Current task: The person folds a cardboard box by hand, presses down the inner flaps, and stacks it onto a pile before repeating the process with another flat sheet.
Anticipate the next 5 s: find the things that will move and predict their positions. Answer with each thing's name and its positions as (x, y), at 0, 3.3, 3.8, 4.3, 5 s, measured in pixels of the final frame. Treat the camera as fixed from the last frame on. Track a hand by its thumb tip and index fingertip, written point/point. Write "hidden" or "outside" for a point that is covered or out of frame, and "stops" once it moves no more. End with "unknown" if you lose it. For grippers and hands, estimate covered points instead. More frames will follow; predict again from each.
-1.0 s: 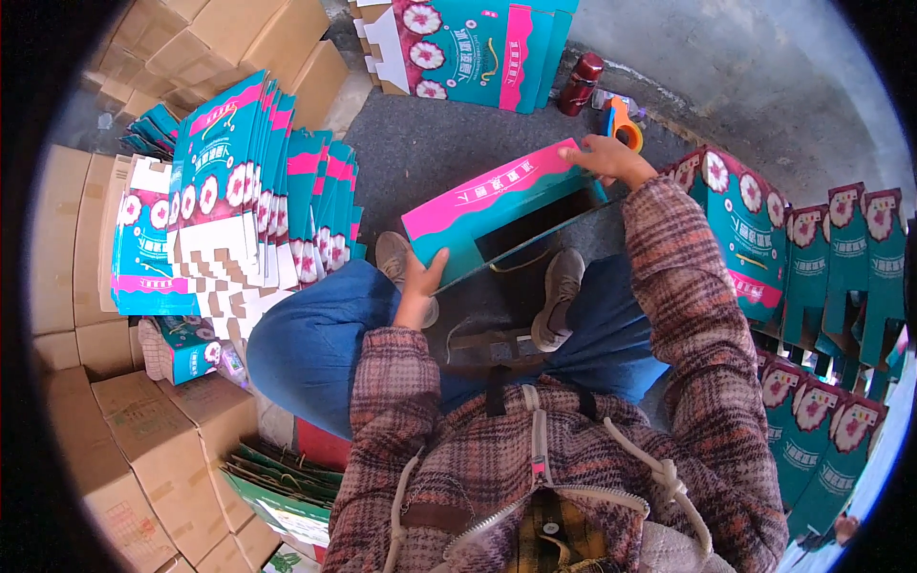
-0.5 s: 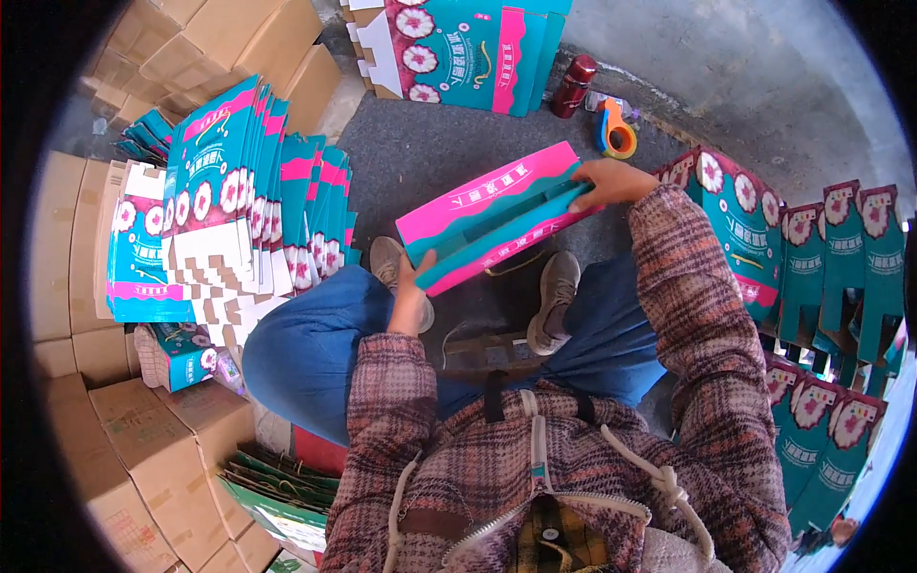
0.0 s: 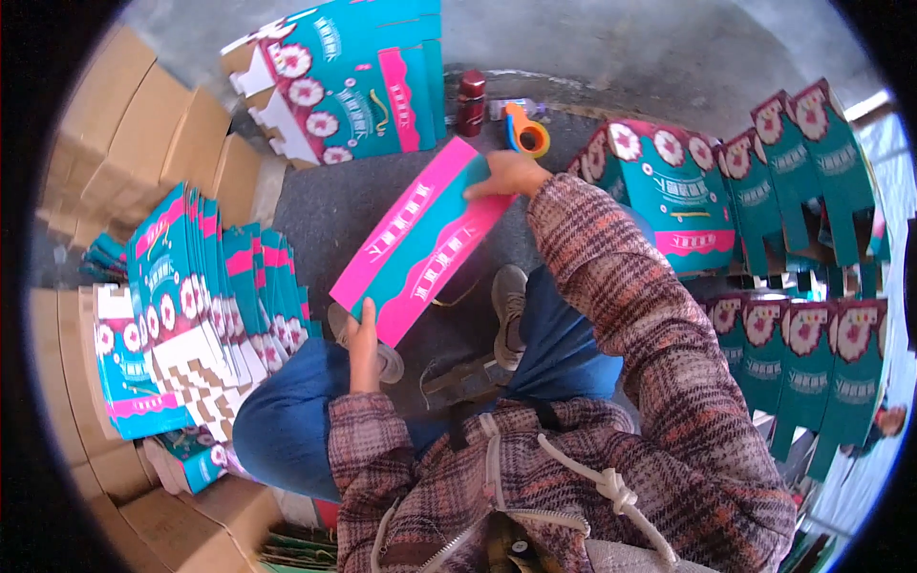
teal and pink cardboard gift box: (423, 241) (704, 178) stops
teal and pink cardboard gift box: (165, 286) (165, 286) (171, 292) (154, 329) (337, 290)
left hand: (370, 297)/(368, 291) (206, 327)/(212, 317) (185, 328)/(200, 312) (186, 378)/(184, 369) (244, 321)/(243, 309)
right hand: (467, 199)/(493, 171) outside (426, 220)/(429, 228) (435, 234)/(438, 237) (472, 190)/(466, 141)

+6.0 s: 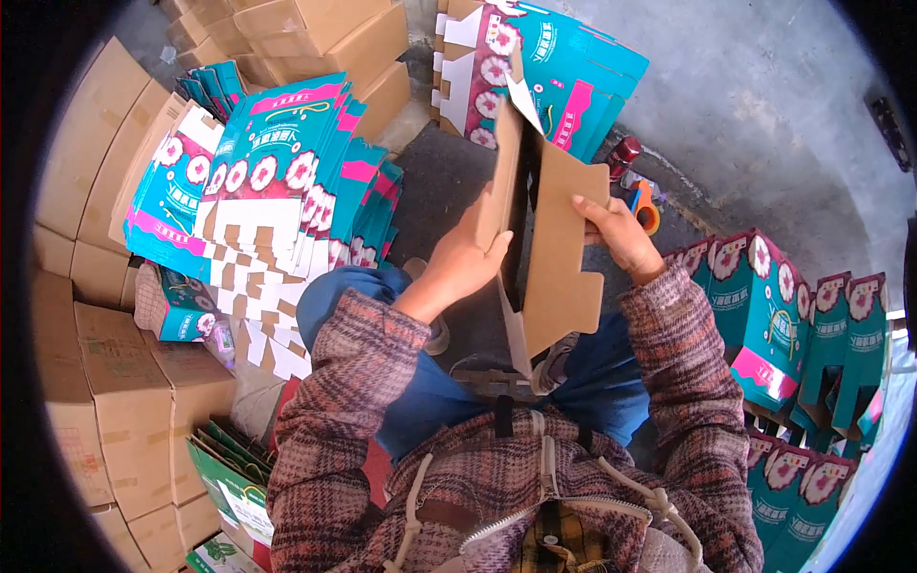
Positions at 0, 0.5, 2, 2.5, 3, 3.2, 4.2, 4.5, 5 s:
teal and pink cardboard gift box: (542, 229) (574, 219) (582, 233) (583, 231) (556, 214) (549, 205) (540, 210) (540, 231) (564, 171)
left hand: (510, 242)/(488, 186) (493, 281)/(514, 222) (539, 308)/(534, 273) (570, 316)/(568, 286) (493, 266)/(489, 236) (484, 234)/(470, 208) (440, 214)/(427, 210) (408, 222)/(438, 227) (375, 204)/(411, 190)
right hand: (581, 194)/(564, 205) (623, 186)/(624, 187) (608, 198)/(601, 190) (605, 192)/(605, 183) (612, 171)/(606, 198) (595, 190)/(602, 165) (618, 169)/(614, 166) (625, 176)/(612, 194) (684, 163)/(650, 167)

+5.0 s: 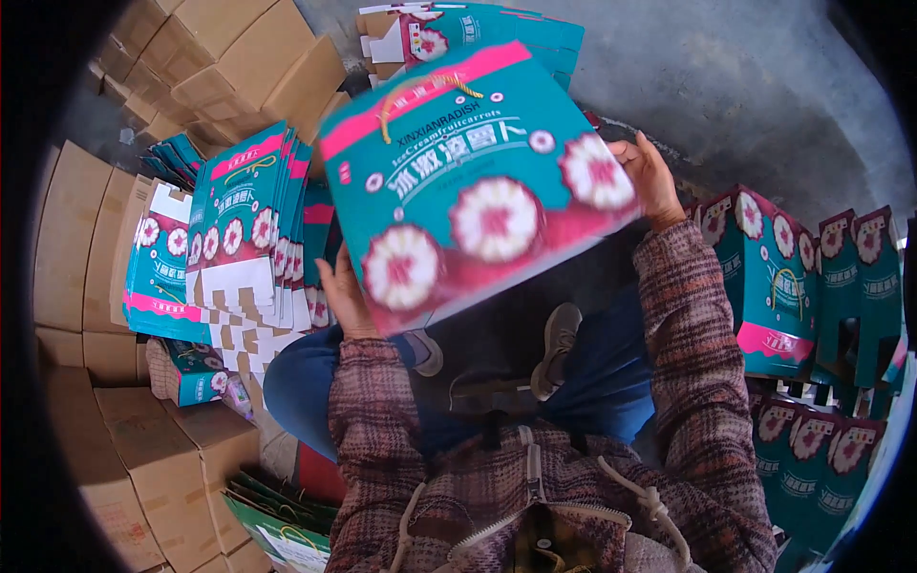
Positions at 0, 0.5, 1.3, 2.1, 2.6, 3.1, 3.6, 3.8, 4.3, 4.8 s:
teal and pink cardboard gift box: (473, 186) (479, 241) (492, 254) (495, 265) (483, 267) (490, 263) (549, 174) (730, 192) (798, 251) (789, 249)
left hand: (314, 263)/(347, 237) (369, 280)/(385, 265) (440, 284)/(428, 277) (425, 295)/(419, 288) (438, 300)/(430, 290) (417, 291)/(425, 290) (463, 267)/(447, 247) (634, 284)/(618, 236) (739, 330)/(764, 281) (720, 342)/(745, 298)
right hand: (626, 129)/(587, 144) (561, 176)/(555, 197) (532, 179)/(540, 189) (551, 233)/(555, 198) (540, 234)/(555, 236) (542, 234)/(557, 214) (661, 198)/(686, 165) (828, 308)/(830, 287) (836, 346)/(825, 339) (804, 373)/(796, 369)

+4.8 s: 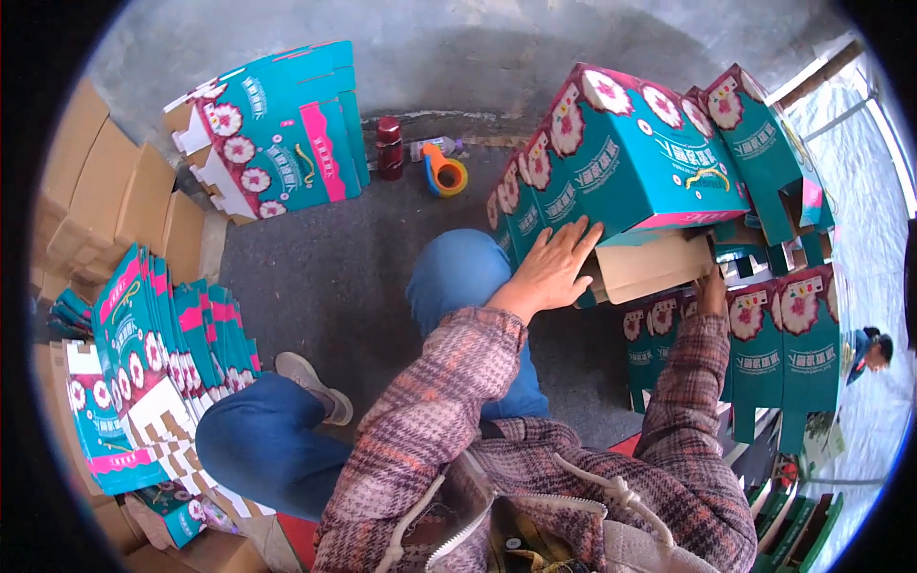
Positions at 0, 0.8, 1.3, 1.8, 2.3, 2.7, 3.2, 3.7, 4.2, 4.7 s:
teal and pink cardboard gift box: (136, 355) (136, 355) (136, 355) (137, 347) (137, 368) (124, 391) (182, 300) (283, 316) (298, 249) (338, 275)
left hand: (592, 278)/(600, 224) (246, 446)/(243, 416) (183, 374)/(187, 364) (153, 384)/(164, 359) (151, 406)/(160, 400) (146, 431)/(153, 428) (135, 415)/(129, 406) (182, 315)/(177, 302) (310, 319)/(274, 273) (321, 281)/(299, 251)
right hand: (718, 265)/(708, 265) (420, 267)/(406, 232) (399, 335)/(381, 321) (402, 329)/(384, 313) (408, 328)/(391, 311) (412, 328)/(396, 310) (404, 315)/(387, 297) (358, 289)/(367, 282) (348, 222)/(368, 232) (330, 210)/(332, 229)

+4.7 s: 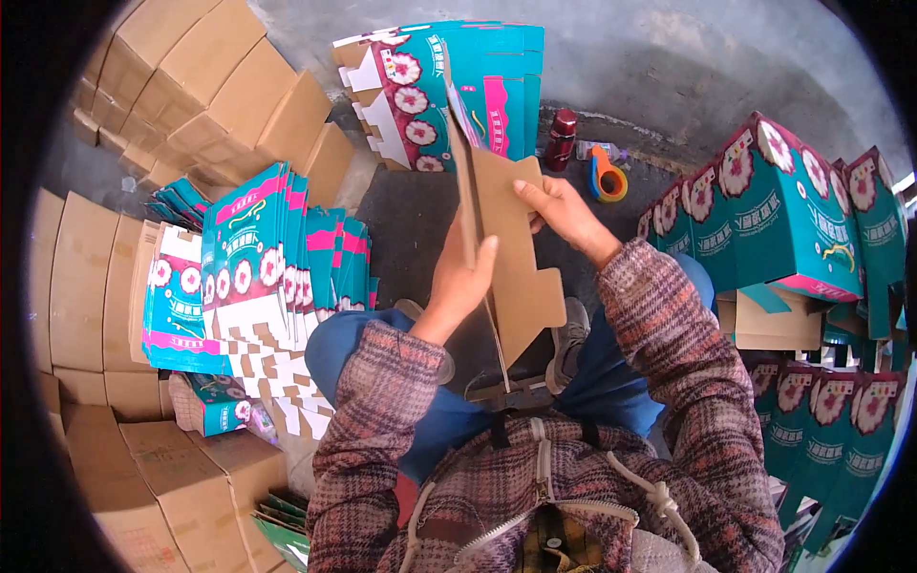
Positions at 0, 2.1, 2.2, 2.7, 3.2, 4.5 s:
teal and pink cardboard gift box: (502, 244) (520, 253) (523, 253) (502, 245) (467, 241) (481, 239)
left hand: (492, 243)/(473, 209) (524, 327)/(519, 294) (557, 340)/(549, 300) (500, 326)/(504, 295) (445, 289)/(413, 264) (375, 284)/(400, 285)
right hand: (521, 181)/(513, 198) (538, 194)/(549, 179) (541, 192)/(550, 179) (559, 178)/(563, 179) (537, 189)/(539, 176) (556, 154)/(549, 175)

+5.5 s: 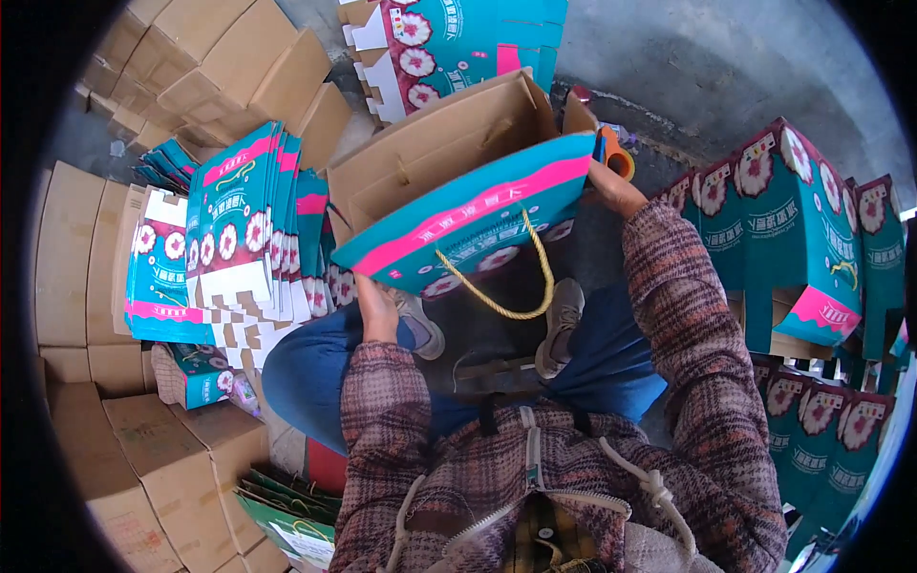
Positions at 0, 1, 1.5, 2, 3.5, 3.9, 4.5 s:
teal and pink cardboard gift box: (458, 193) (487, 235) (492, 231) (497, 238) stops
left hand: (350, 257)/(368, 248) (430, 261)/(424, 260) (431, 263)/(424, 262) (401, 267)/(411, 268) (405, 258)/(417, 259) stops
right hand: (574, 146)/(565, 153) (527, 187)/(542, 188) (544, 146)/(557, 165) (545, 182)/(559, 160) unknown

